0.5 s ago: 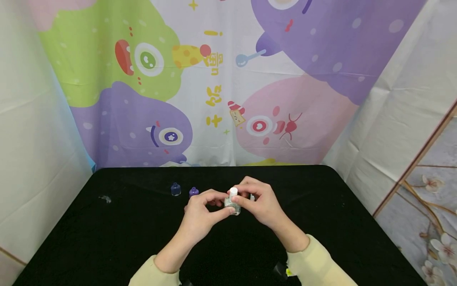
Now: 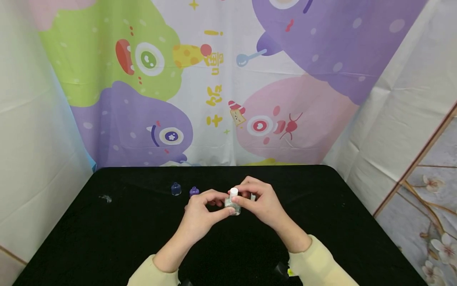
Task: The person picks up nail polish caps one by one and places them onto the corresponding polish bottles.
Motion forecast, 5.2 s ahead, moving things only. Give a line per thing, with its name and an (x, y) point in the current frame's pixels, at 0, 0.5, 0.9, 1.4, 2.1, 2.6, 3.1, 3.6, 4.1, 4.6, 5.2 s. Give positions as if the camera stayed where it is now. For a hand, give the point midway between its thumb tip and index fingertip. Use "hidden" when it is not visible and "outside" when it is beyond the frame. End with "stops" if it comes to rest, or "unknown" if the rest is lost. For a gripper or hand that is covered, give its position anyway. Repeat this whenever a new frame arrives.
clear nail polish bottle with white cap: (233, 203) (238, 204) (249, 200) (270, 193) (290, 191) (289, 192) (287, 194) stops
pinkish-brown nail polish bottle: (188, 208) (188, 208) (188, 208) (188, 208) (188, 208) (188, 208) (190, 207) (190, 206) (190, 207) (191, 204) (189, 199)
left hand: (230, 201) (229, 197) (207, 186) (192, 189) (189, 193) (190, 199) (189, 205) (189, 206) (189, 206) (191, 205) (189, 199)
right hand: (231, 194) (235, 194) (246, 190) (266, 185) (286, 182) (286, 183) (284, 185) (283, 188) (285, 186) (289, 181) (271, 189)

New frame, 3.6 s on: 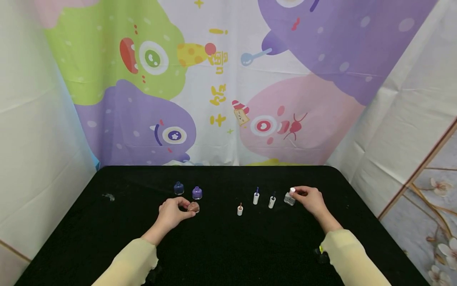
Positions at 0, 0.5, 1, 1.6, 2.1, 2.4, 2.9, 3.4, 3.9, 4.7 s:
pinkish-brown nail polish bottle: (193, 207) (194, 208) (195, 206) (193, 200) (198, 196) (203, 196) (207, 198) stops
left hand: (192, 206) (192, 206) (194, 204) (192, 199) (196, 194) (201, 194) (205, 196) stops
right hand: (286, 189) (289, 186) (292, 182) (275, 190) (257, 199) (249, 202) (240, 206) (238, 206) stops

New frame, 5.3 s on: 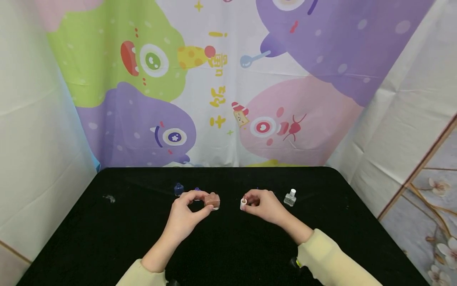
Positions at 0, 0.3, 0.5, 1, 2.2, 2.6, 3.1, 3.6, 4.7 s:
pinkish-brown nail polish bottle: (212, 201) (215, 199) (216, 198) (219, 198) (225, 199) (226, 200) (228, 202) (228, 203) (230, 207)
white cap with pinkish-brown brush: (243, 204) (245, 199) (247, 195) (248, 190) (250, 180) (250, 180) (250, 181) (250, 182) (248, 190)
left hand: (210, 199) (213, 197) (214, 196) (217, 195) (222, 197) (223, 198) (224, 200) (225, 201) (227, 205)
right hand: (239, 201) (241, 197) (242, 194) (244, 189) (245, 179) (244, 180) (244, 181) (244, 183) (243, 191)

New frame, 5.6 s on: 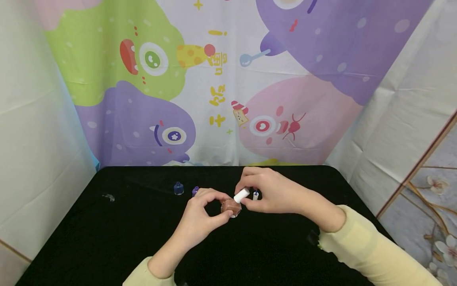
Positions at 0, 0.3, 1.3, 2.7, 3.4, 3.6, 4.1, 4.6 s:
right hand: (238, 196) (236, 197) (230, 195) (234, 197) (232, 188) (232, 190) (233, 194) (234, 194)

